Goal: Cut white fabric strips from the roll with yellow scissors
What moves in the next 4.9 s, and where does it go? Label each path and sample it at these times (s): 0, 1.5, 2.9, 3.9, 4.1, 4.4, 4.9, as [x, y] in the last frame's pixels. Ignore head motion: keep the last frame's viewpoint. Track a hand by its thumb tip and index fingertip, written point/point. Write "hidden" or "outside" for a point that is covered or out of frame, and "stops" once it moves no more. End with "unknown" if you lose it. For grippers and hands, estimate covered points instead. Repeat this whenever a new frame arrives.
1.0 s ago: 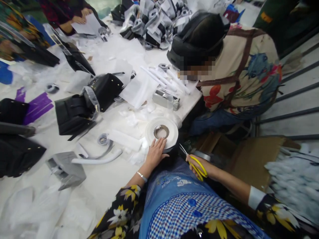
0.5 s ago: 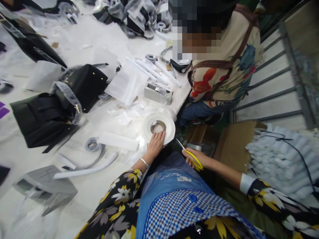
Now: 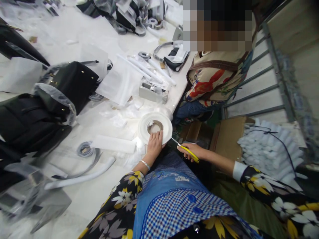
yellow-handled scissors: [186, 151] [187, 138] [181, 133] [180, 135] [179, 134] [179, 138] [182, 140]
right hand: [176, 147]/[180, 151] [172, 141]/[185, 146] [167, 135]/[179, 139] [167, 137]/[178, 143] [166, 136]/[177, 141] [168, 141]/[178, 144] [169, 139]/[180, 146]

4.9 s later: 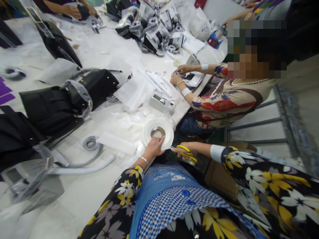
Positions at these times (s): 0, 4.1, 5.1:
yellow-handled scissors: [181, 152] [182, 165] [121, 135]
right hand: [170, 149]/[179, 157] [177, 166]/[180, 166] [114, 144]/[112, 140]

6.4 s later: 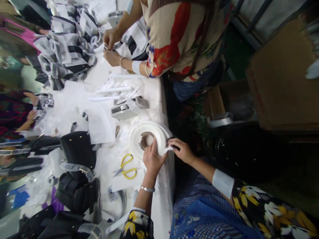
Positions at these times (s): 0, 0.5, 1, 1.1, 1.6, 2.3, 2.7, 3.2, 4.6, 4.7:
bundle of white fabric strips: [167, 150] [168, 150] [168, 151] [168, 149] [162, 160] [156, 177] [146, 180] [134, 191] outside outside
left hand: [166, 151]/[154, 138] [165, 151]/[154, 138] [165, 151]/[154, 138] [166, 151]/[154, 138] [163, 168]/[168, 166] [154, 175]/[157, 169] [147, 181]/[154, 177] [133, 193]/[141, 183] unknown
right hand: [171, 147]/[168, 147] [174, 148]/[170, 149] [173, 148]/[168, 147] [173, 147]/[167, 146] [175, 154]/[170, 154] [169, 184]/[171, 176] [154, 185]/[158, 187] unknown

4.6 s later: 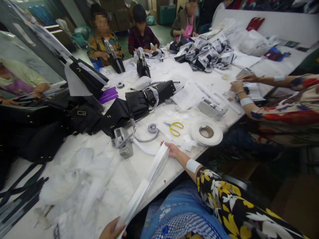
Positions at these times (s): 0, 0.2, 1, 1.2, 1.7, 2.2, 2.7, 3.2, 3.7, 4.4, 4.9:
bundle of white fabric strips: [146, 186] [143, 182] [144, 182] [144, 183] [144, 186] [134, 194] [123, 193] [142, 179] [150, 188] [63, 225] [146, 195]
right hand: [164, 143]/[163, 140] [164, 142]/[164, 138] [185, 150]/[185, 155] [193, 147]/[194, 152] [193, 143]/[194, 146] [160, 187]/[153, 171] [125, 208]/[131, 205] [143, 203]/[150, 200] [164, 206]/[161, 204] [186, 182]/[177, 179] [203, 183]/[195, 182]

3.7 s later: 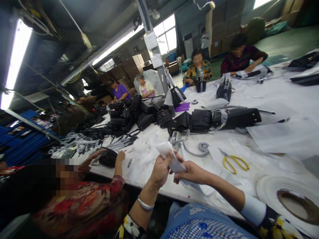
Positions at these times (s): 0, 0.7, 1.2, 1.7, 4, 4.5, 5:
bundle of white fabric strips: [173, 161] [152, 138] [170, 170] [186, 186] outside outside outside
left hand: [170, 150]/[174, 150] [119, 112]/[122, 110] [129, 145]/[131, 143] [147, 155]/[148, 155] outside outside outside
right hand: [175, 176]/[175, 179] [196, 179]/[193, 178] [218, 212]/[213, 209] [222, 220]/[228, 229] unknown

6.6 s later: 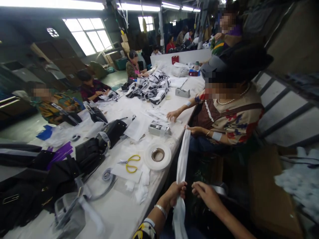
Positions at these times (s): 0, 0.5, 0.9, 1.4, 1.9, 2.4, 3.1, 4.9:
left hand: [186, 181]/[186, 183] [182, 182]/[183, 183] [183, 183]/[184, 184] [183, 183]/[183, 184] [182, 184]/[182, 185] [183, 187]/[181, 189] [177, 181]/[180, 187] [182, 186]/[185, 189]
right hand: [192, 183]/[191, 189] [187, 166]/[186, 164] unknown

